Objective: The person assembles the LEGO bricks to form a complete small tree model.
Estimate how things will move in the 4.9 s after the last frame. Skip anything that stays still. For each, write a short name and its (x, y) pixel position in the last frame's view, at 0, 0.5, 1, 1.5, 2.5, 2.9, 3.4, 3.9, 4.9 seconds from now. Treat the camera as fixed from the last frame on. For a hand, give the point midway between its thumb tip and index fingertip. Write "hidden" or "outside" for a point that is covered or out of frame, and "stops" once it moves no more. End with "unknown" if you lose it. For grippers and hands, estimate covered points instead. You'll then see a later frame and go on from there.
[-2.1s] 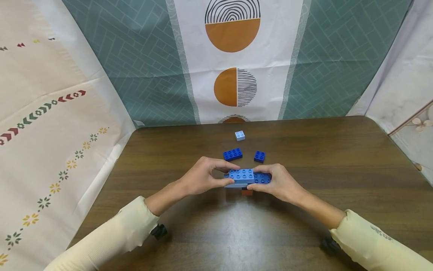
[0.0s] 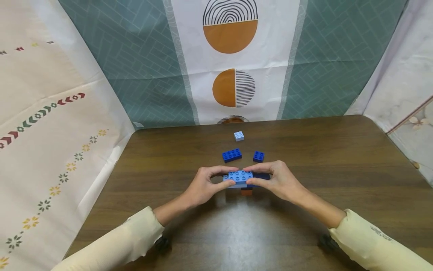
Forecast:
small dark blue square brick: (258, 157) (258, 157) (258, 157) (258, 157) (258, 157) (258, 157) (258, 157) (260, 158) (263, 171)
right hand: (243, 178) (244, 178) (243, 177) (244, 177) (257, 147) (256, 152) (257, 155) (258, 157) (262, 169)

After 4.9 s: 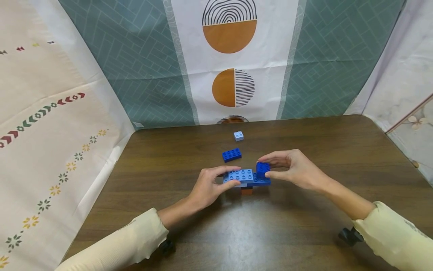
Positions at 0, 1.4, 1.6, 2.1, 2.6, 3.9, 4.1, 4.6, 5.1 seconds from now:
left hand: (238, 176) (238, 177) (238, 176) (238, 177) (238, 176) (223, 151) (224, 150) (228, 152) (228, 155)
right hand: (261, 168) (255, 176) (255, 176) (254, 176) stops

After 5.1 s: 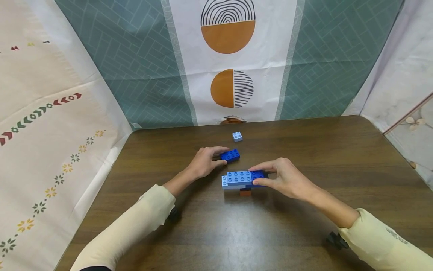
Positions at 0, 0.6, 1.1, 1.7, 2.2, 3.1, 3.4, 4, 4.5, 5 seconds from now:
long dark blue brick: (230, 156) (232, 157) (237, 162) (243, 170) (244, 173) stops
left hand: (226, 156) (228, 159) (230, 163) (237, 171) (239, 174) stops

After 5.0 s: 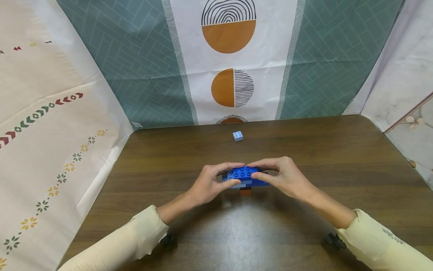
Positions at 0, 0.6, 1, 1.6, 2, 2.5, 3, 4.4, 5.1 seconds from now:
small pale blue square brick: (237, 136) (237, 136) (237, 136) (237, 136) (237, 136) (237, 136) (238, 135) (243, 142) (244, 154)
left hand: (239, 174) (240, 174) (238, 176) (235, 166) (230, 135) (230, 130) (236, 133) (240, 142) (240, 155)

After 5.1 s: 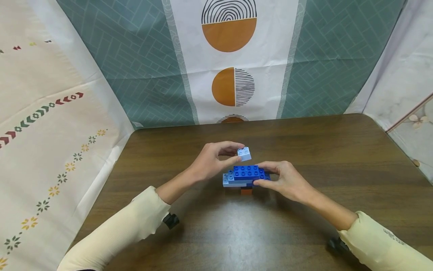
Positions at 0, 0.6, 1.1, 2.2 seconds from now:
small pale blue square brick: (244, 154) (245, 167) stops
left hand: (241, 154) (241, 167) (243, 170) (239, 173)

